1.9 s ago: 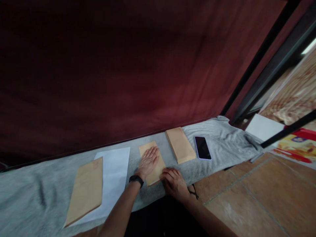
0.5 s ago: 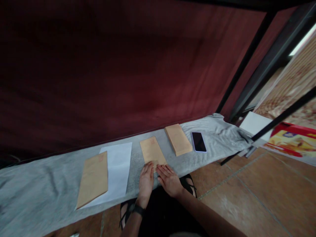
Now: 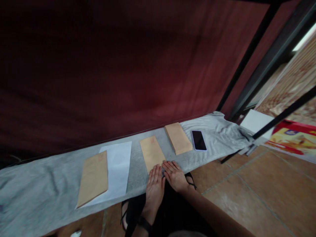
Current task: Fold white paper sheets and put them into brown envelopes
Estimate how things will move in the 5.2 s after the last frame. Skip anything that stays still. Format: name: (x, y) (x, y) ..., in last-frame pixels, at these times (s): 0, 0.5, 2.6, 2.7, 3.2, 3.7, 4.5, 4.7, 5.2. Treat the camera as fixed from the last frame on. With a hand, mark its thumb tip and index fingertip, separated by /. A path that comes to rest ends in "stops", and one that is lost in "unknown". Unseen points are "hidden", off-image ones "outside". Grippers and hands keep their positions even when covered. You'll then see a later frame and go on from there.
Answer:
left hand: (162, 179)/(161, 168) (156, 181)/(154, 170) (157, 176)/(161, 164) (154, 177)/(160, 164) (155, 178)/(158, 167) (167, 179)/(161, 164) (161, 157)/(161, 148) (158, 150)/(158, 143) (154, 144)/(153, 138)
right hand: (165, 173)/(161, 165) (166, 171)/(163, 164) (161, 165)/(159, 167) (160, 167)/(157, 170) (163, 177)/(158, 168) (166, 176)/(161, 166) (168, 173)/(163, 163) stops

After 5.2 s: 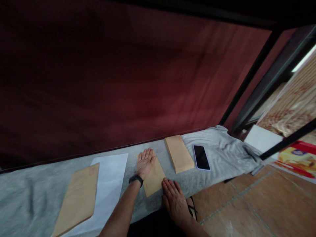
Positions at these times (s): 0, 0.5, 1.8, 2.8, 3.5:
brown envelope: (152, 173) (151, 170) (166, 152) (179, 153) (179, 154)
left hand: (153, 158)/(153, 150) (159, 176)/(160, 165) unknown
right hand: (166, 196)/(162, 182) (166, 196)/(162, 183) (182, 163)/(183, 163) (185, 172)/(182, 165) (171, 188)/(165, 181)

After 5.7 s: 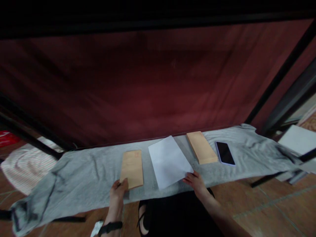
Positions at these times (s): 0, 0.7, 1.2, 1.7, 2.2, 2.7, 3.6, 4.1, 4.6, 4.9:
white paper sheet: (169, 161) (174, 169) (178, 172) (178, 165) (176, 159) stops
left hand: (128, 177)/(123, 180) (156, 187)/(162, 174) (157, 186)/(166, 176) (162, 179)/(164, 176) (164, 169)/(161, 161) (163, 169)/(163, 160) (175, 167)/(174, 158) stops
right hand: (186, 173)/(187, 173) (193, 188)/(194, 189) (194, 195)/(193, 198) (194, 184)/(193, 182) (192, 172)/(187, 169) (181, 169)/(177, 162) (181, 167)/(177, 161) (181, 164)/(180, 157) stops

